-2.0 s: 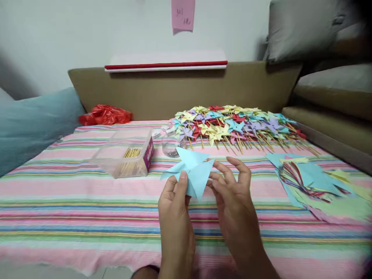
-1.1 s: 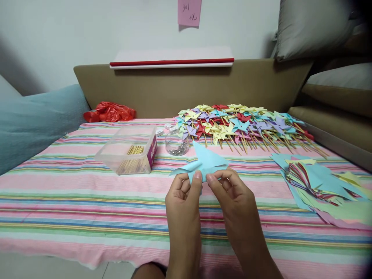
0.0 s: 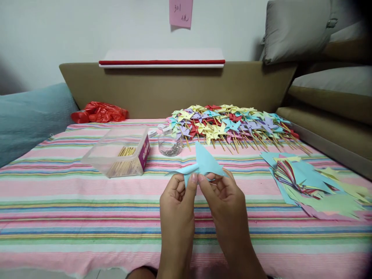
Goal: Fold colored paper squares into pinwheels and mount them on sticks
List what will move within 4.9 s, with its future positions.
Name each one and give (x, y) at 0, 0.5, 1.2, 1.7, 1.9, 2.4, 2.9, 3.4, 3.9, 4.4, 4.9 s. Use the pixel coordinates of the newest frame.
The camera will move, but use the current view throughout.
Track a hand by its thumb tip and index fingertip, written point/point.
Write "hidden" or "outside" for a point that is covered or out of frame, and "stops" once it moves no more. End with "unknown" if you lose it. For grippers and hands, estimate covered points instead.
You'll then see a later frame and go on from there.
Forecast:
light blue paper pinwheel: (201, 165) (205, 178) (211, 170) (197, 170) (185, 172) (187, 169) (194, 168) (199, 168) (199, 168) (188, 170) (106, 184)
left hand: (200, 175)/(196, 185) (200, 181)/(197, 191) (206, 182)/(199, 172) (197, 174)/(197, 180) (183, 170)/(182, 173) (187, 173)/(186, 181) (197, 174)/(195, 180) (201, 175)/(200, 179) (202, 174)/(202, 184) (187, 171)/(189, 181) (109, 185)/(103, 176)
right hand: (199, 175)/(205, 178) (201, 182)/(202, 173) (212, 171)/(207, 171) (205, 175)/(202, 175) (208, 177)/(222, 164) (198, 178)/(199, 181) (199, 176)/(207, 180) (202, 175)/(210, 178) (202, 177)/(211, 178) (221, 170)/(222, 167) (178, 160)/(177, 161)

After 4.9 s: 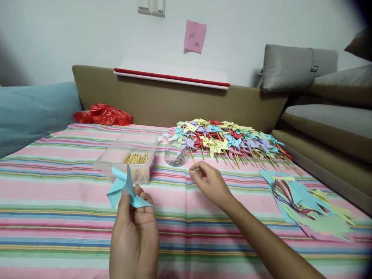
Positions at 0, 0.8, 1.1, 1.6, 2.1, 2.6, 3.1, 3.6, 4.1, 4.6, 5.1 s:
light blue paper pinwheel: (125, 191) (109, 193) (112, 192) (112, 191) (128, 181) (213, 154) (216, 170) (239, 185) (249, 189) stops
small metal pin: hidden hidden hidden hidden hidden (243, 193) (244, 195) (245, 199) (249, 201) (249, 201) hidden
left hand: (127, 192)/(124, 182) (111, 196)/(112, 188) (114, 199)/(117, 193) (114, 199)/(116, 191) (129, 185)/(132, 178) (221, 157)/(211, 163) (221, 171)/(214, 178) (241, 191)/(234, 201) (253, 197)/(242, 208) (250, 198)/(244, 202) (253, 200)/(247, 200)
right hand: (190, 171)/(189, 172) (168, 159)/(169, 158) (168, 160)/(169, 158) (167, 158)/(168, 156) (236, 186)/(233, 185) (254, 199)/(243, 188) (247, 202)/(239, 196) (249, 200)/(247, 200) (252, 201)/(251, 200) (252, 201)/(251, 201) (256, 200)/(259, 192)

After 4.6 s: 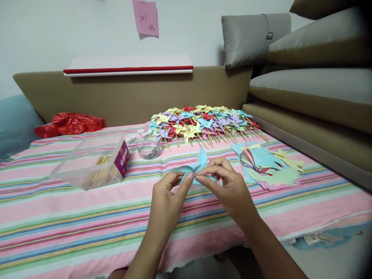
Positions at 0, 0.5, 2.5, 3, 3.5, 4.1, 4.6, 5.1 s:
light blue paper pinwheel: (195, 168) (197, 168) (195, 158) (194, 160) (196, 160) (199, 157) (194, 163) (175, 187)
wooden stick: hidden hidden hidden hidden hidden hidden (163, 170) (174, 178)
small metal pin: (195, 177) hidden hidden hidden hidden hidden hidden (174, 177)
left hand: (194, 174)/(193, 179) (196, 176)/(195, 176) (116, 151)/(115, 148) (118, 168)/(118, 164) (118, 159)/(118, 153) (132, 145)/(134, 146) (162, 180)/(168, 184) (166, 194)/(172, 191)
right hand: (197, 176)/(198, 176) (200, 175)/(207, 167) (190, 158)/(195, 156) (191, 162)/(195, 155) (193, 159)/(197, 157) (194, 156)/(199, 156) (191, 165)/(190, 163) (177, 181)/(177, 179)

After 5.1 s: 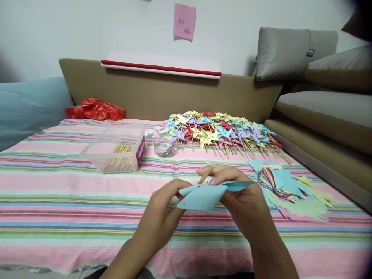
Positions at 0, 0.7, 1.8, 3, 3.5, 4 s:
light blue paper pinwheel: (208, 195) (210, 191) (208, 180) (206, 179) (201, 186) (198, 180)
wooden stick: (199, 183) (203, 179) hidden (196, 214) (197, 228) (191, 213)
left hand: (189, 197)/(196, 195) (184, 194)/(187, 193) (184, 191)/(184, 192) outside outside/(198, 251) (199, 227)/(197, 211)
right hand: (210, 188)/(212, 187) (211, 186)/(214, 185) (206, 179)/(208, 181) (205, 184)/(207, 179) (202, 191)/(204, 189) (200, 185)/(196, 177)

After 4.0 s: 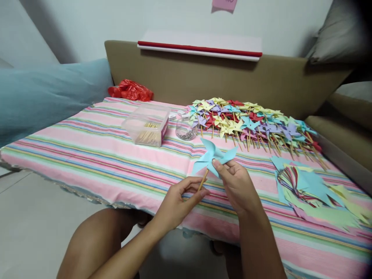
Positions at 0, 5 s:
right hand: (214, 160)/(211, 154) (321, 185)/(319, 184)

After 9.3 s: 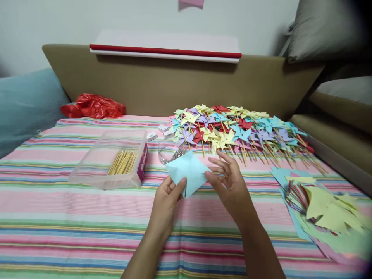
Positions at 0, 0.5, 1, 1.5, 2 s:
light blue slit paper square: (189, 172) (184, 171) (186, 174) (191, 179) (198, 177)
left hand: (189, 177)/(189, 172) (181, 179)/(185, 176) (190, 184)/(191, 182) (193, 187)/(189, 175) (197, 188)/(194, 175)
right hand: (205, 175)/(210, 156) (192, 185)/(189, 185) (193, 183)/(193, 185) (196, 184)/(195, 174) (198, 181)/(195, 181)

